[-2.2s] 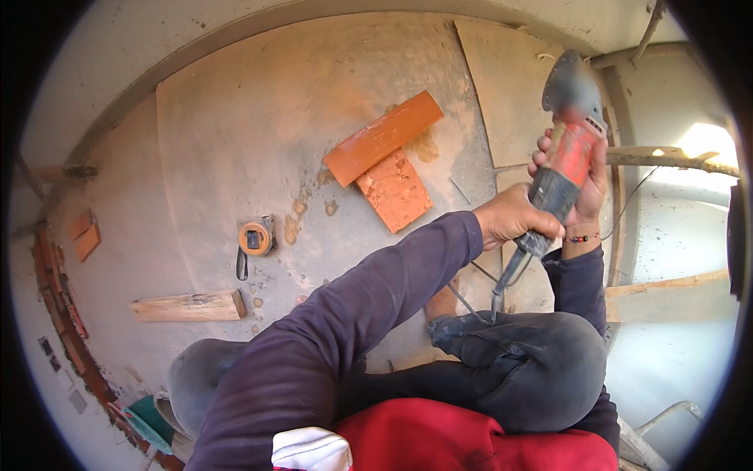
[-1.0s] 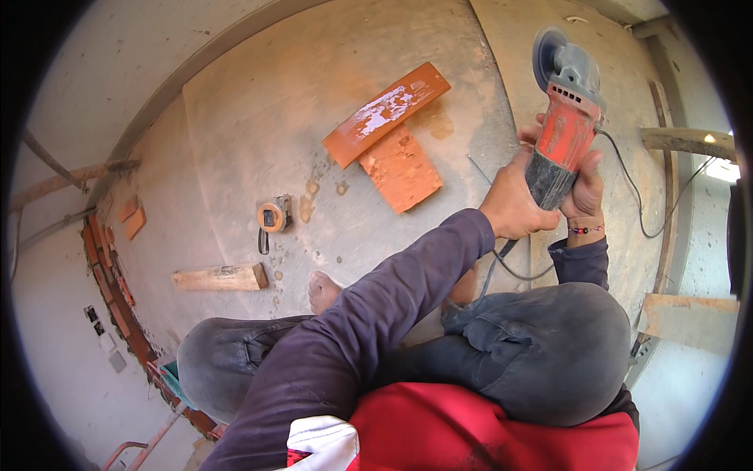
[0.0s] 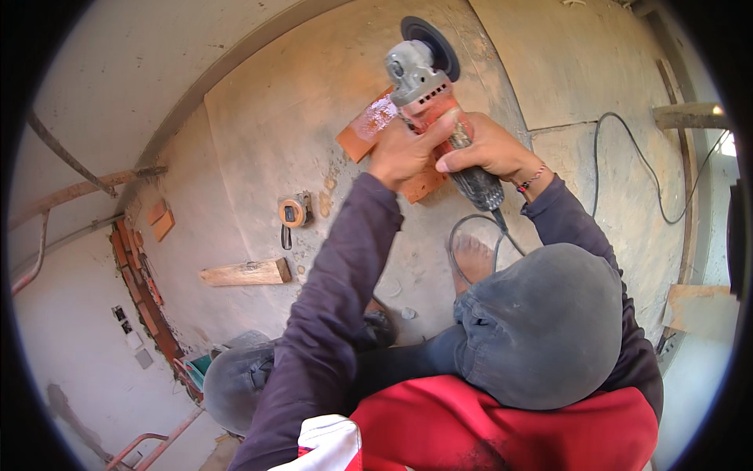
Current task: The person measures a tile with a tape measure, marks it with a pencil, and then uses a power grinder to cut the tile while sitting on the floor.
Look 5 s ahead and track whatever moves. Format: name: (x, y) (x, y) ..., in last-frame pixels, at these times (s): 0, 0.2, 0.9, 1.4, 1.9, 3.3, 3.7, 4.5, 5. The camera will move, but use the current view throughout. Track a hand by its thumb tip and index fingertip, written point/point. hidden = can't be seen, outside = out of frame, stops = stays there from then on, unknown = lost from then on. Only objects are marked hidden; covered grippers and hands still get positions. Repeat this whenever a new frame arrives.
red angle grinder: (438, 118) (413, 125) (392, 139) (396, 136) stops
glazed orange tile: (371, 125) (371, 125) (368, 142) stops
left hand: (449, 124)/(442, 111) (372, 155)/(338, 124) (372, 148)/(349, 124) (373, 148)/(350, 124) (375, 148)/(351, 119) (376, 144)/(353, 123) (377, 144)/(354, 124) (375, 145)/(351, 120) (375, 146)/(352, 118)
right hand: (441, 165)/(433, 137) (415, 165)/(418, 143) (396, 174)/(409, 150) (401, 173)/(413, 151) (402, 173)/(412, 151) (401, 172)/(416, 153) (399, 172)/(415, 156) (403, 174)/(418, 159) (401, 175)/(421, 162)

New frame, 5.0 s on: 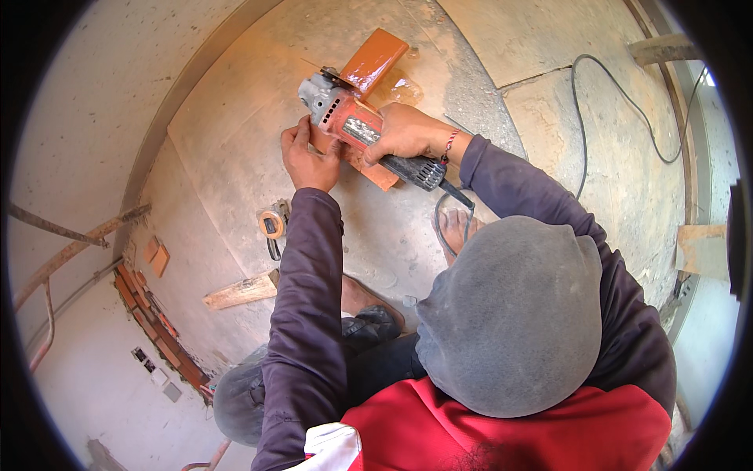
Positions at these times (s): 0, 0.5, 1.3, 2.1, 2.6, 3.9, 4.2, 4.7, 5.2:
red angle grinder: (356, 126) (358, 127) (367, 132) (373, 137) (361, 128) (362, 129) (360, 127) (362, 130) (366, 131)
right hand: (366, 165)/(387, 145) (372, 163)/(384, 143) (380, 170)/(395, 147) (390, 174)/(401, 149) (379, 166)/(390, 146) (376, 166)/(392, 145) (375, 167)/(390, 146) (377, 167)/(391, 149) (383, 169)/(395, 150)

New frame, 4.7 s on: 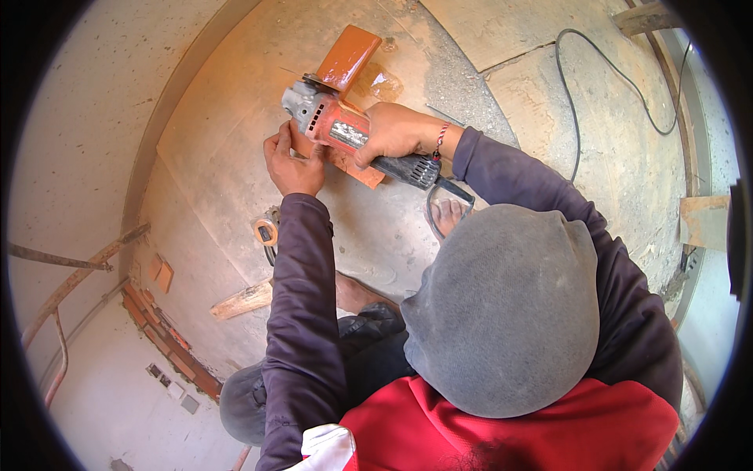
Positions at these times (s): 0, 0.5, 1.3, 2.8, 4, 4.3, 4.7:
right hand: (362, 166)/(375, 145) (368, 167)/(380, 146) (368, 170)/(383, 146) (370, 173)/(385, 150) (373, 175)/(387, 154) stops

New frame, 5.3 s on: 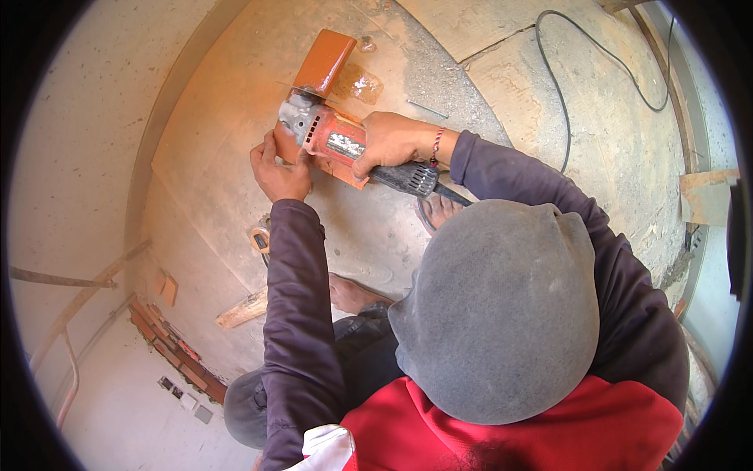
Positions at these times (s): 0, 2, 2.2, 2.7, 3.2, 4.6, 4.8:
red angle grinder: (340, 140) (339, 100) (341, 100) (311, 121) (311, 119) (408, 53) (408, 49)
glazed orange tile: (287, 145) (286, 135) (287, 134) (287, 145) (286, 146) (248, 142) (248, 142)
glazed orange tile piece: hidden (344, 56) (344, 56) (344, 56) (344, 56) (338, 56) (292, 66)
left hand: (306, 146)/(273, 131) (297, 155)/(267, 142) (298, 151)/(267, 139) (304, 146)/(271, 128) (303, 146)/(268, 127) (347, 56)/(325, 38) (290, 49)/(283, 61)
right hand: (361, 179)/(376, 157) (348, 136)/(361, 124) (347, 137)/(361, 126) (328, 162)/(347, 141) (328, 162)/(346, 144) (399, 83)/(406, 77) (398, 81)/(403, 73)

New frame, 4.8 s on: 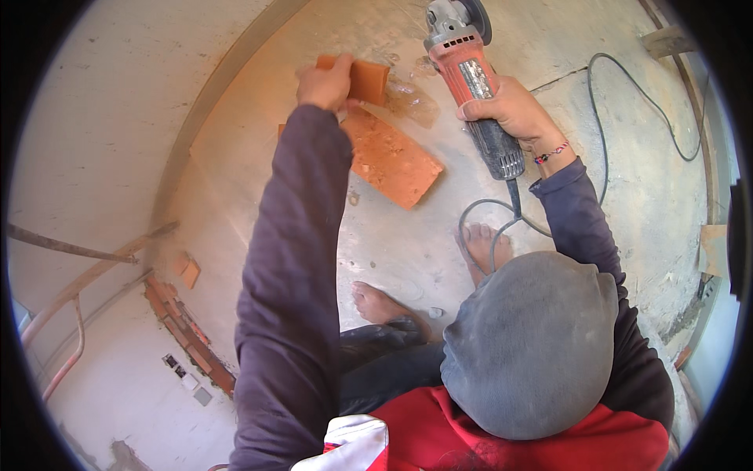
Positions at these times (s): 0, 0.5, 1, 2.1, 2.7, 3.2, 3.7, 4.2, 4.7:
red angle grinder: (471, 79) (427, 99) (381, 136) (379, 136) (394, 144) (398, 150) (409, 154) (441, 103) (458, 93)
glazed orange tile piece: (358, 79) (362, 134) (361, 153) (358, 155) (355, 154) (352, 150) (355, 148) (364, 130) (364, 130)
left hand: (349, 57)/(339, 67) (358, 146)/(315, 151) (371, 156)/(338, 133) (367, 157)/(341, 138) (371, 153)/(338, 131) (369, 153)/(339, 130) (374, 151)/(341, 128) (468, 172)/(440, 147) (488, 127)/(413, 88)
right hand: (458, 110)/(462, 102) (427, 134)/(435, 129) (400, 176)/(419, 157) (401, 180)/(410, 163) (414, 187)/(431, 171) (421, 190)/(433, 176) (431, 195)/(440, 172) (440, 135)/(438, 130) (458, 127)/(442, 108)

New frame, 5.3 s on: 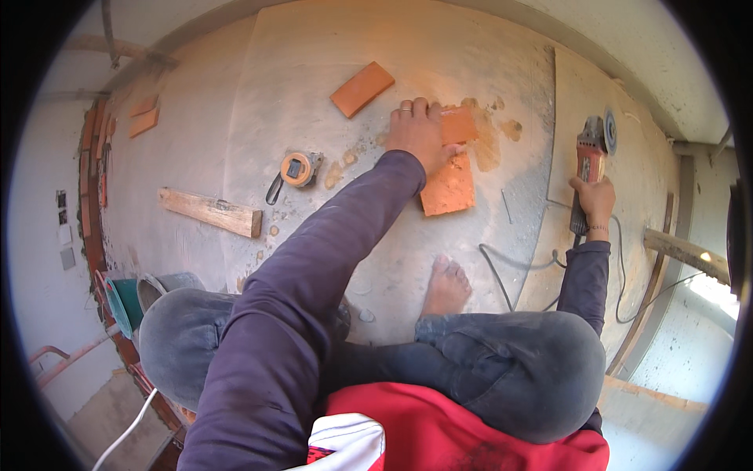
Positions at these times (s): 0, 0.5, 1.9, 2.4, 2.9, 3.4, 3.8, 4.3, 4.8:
glazed orange tile piece: (447, 125) (361, 80) (365, 84) stops
orange and silver tape measure: (299, 170) (299, 170) (299, 170) (299, 170) (299, 170) (290, 170) (311, 216) (360, 178) (416, 232)
left hand: (455, 144)/(433, 109) (375, 91)/(342, 79) (357, 99)/(347, 70) (349, 109)/(343, 61) (222, 292)/(276, 302) (237, 281)/(281, 280) (272, 175)/(320, 180) (331, 150)/(372, 162) (334, 148)/(324, 153)
right hand: (575, 180)/(589, 183) (573, 183)/(592, 186) (569, 177)/(590, 184) (568, 178)/(589, 181) (528, 149)/(540, 130) (299, 185)/(284, 173) (323, 227)/(283, 206) (360, 222)/(352, 145) (395, 240)/(392, 215)

